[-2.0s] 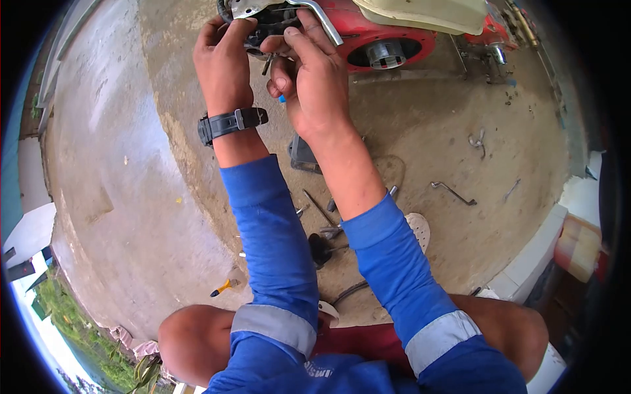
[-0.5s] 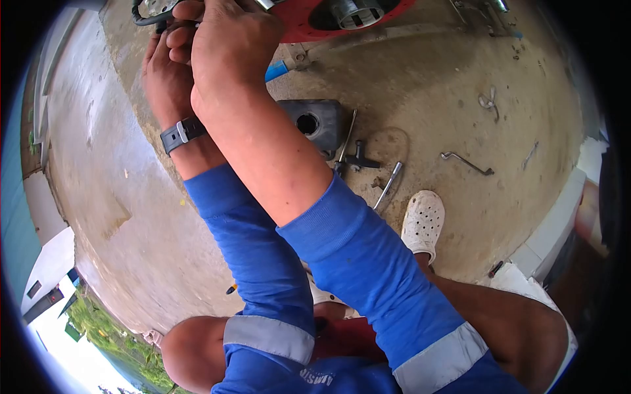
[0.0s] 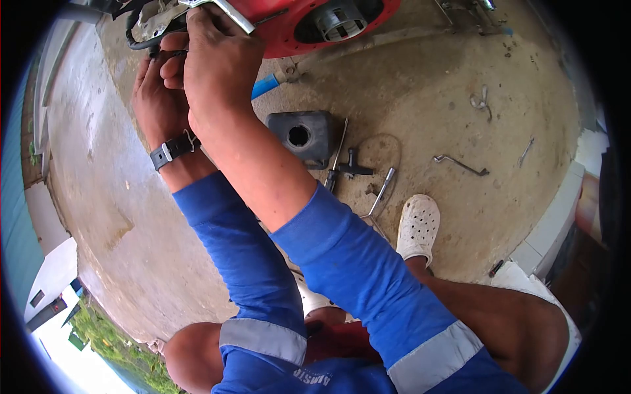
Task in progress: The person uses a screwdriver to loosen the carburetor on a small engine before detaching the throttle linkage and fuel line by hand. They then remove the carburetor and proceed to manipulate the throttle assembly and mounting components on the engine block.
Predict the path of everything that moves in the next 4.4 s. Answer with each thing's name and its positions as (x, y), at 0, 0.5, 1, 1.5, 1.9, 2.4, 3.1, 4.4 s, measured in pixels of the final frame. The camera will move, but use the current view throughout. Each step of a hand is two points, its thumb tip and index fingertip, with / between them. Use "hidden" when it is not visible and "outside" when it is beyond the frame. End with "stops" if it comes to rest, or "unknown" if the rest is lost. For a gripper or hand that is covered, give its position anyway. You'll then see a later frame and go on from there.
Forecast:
left hand: (161, 52)/(166, 42) (174, 45)/(167, 41) (177, 36)/(163, 41) (175, 36)/(163, 43) (176, 37)/(158, 46) stops
right hand: (197, 12)/(178, 26) (191, 7)/(185, 22) (196, 8)/(186, 20) (209, 5)/(195, 21) (206, 4)/(187, 34) (205, 3)/(185, 36) (211, 1)/(184, 26) (239, 5)/outside

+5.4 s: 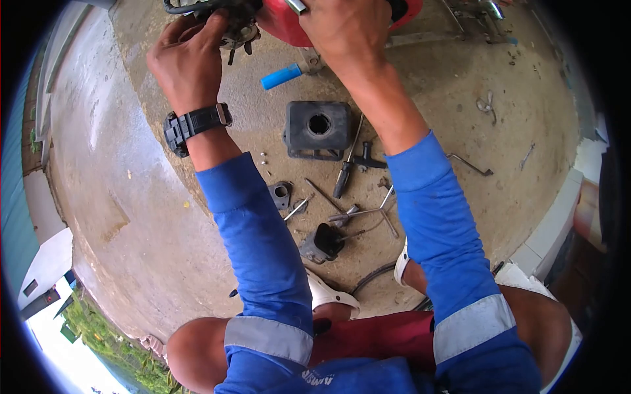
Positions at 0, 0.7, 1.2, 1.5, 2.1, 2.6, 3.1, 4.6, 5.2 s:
right hand: outside outside outside outside outside outside outside (286, 79)/(285, 58) (251, 51)/(256, 26)

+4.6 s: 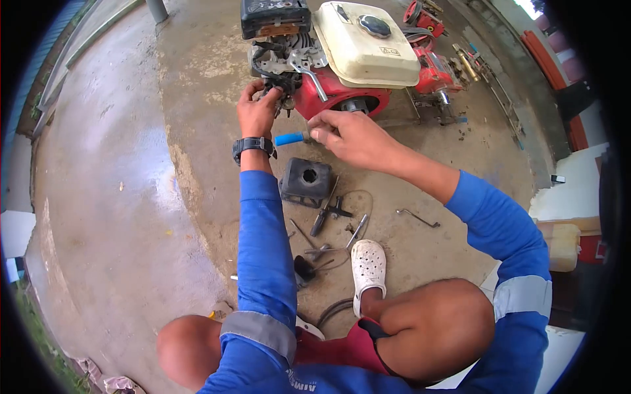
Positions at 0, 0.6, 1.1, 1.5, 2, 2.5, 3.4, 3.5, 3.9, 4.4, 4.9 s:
right hand: (318, 131)/(316, 122) (291, 114)/(295, 100) (290, 118)/(294, 102) (290, 118)/(296, 101) (307, 103)/(305, 100) (319, 95)/(321, 82) (283, 85)/(286, 80) (283, 82)/(283, 75) (258, 51)/(258, 41) (254, 42)/(255, 40) (259, 43)/(262, 43)

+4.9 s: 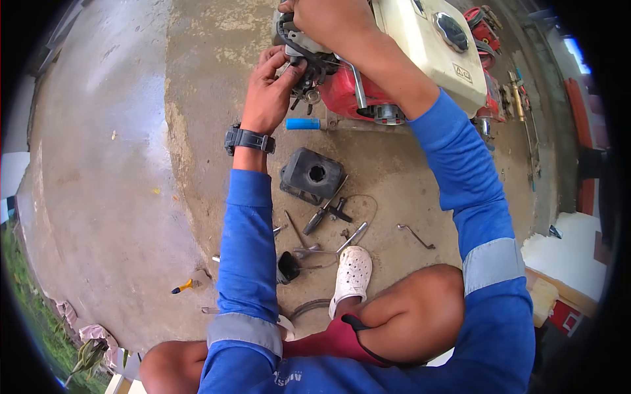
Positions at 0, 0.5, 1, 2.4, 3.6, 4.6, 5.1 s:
black spark plug lead with cap: (281, 28) (326, 101) (270, 126) stops
left hand: (299, 60)/(300, 52) (301, 63)/(301, 55) (301, 63)/(299, 54) (300, 73)/(306, 63) (310, 70)/(316, 59) (303, 80)/(308, 67) (304, 78)/(305, 63)
right hand: (294, 7)/(297, 8) (302, 177)/(302, 162) (332, 71)/(333, 67) (319, 54)/(332, 58) (313, 56)/(331, 63) (318, 57)/(328, 59) unknown

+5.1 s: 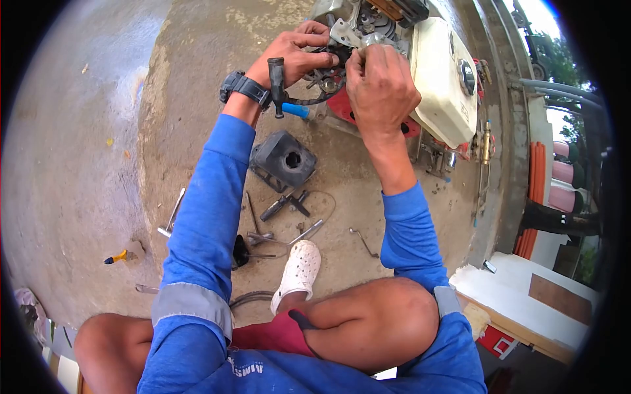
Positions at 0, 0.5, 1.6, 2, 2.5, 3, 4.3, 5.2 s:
left hand: (330, 64)/(338, 51) (333, 63)/(336, 50) (334, 57)/(334, 46) (353, 61)/(352, 49) (361, 62)/(361, 50) (336, 56)/(336, 46) (333, 58)/(341, 46) (334, 62)/(339, 50)

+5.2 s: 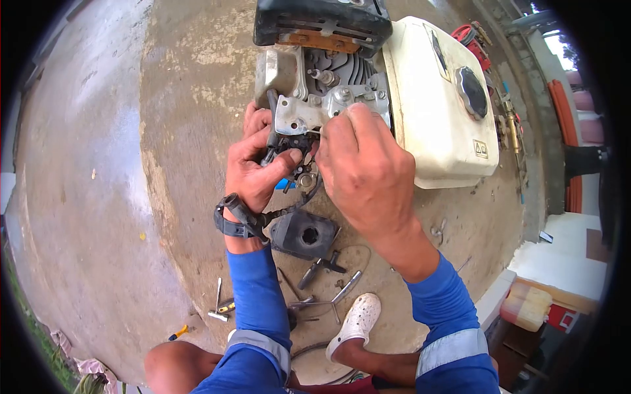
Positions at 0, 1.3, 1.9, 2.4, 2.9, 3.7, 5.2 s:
left hand: (298, 155)/(299, 132) (295, 161)/(297, 134) (296, 155)/(292, 136) (297, 156)/(297, 133) (293, 145)/(295, 119) (294, 152)/(297, 129) (295, 152)/(294, 139)
right hand: (330, 143)/(337, 136) (338, 150)/(339, 134) (330, 142)/(333, 138) (334, 147)/(331, 143) (334, 142)/(335, 136) (352, 192)/(349, 187) (346, 157)/(351, 147)

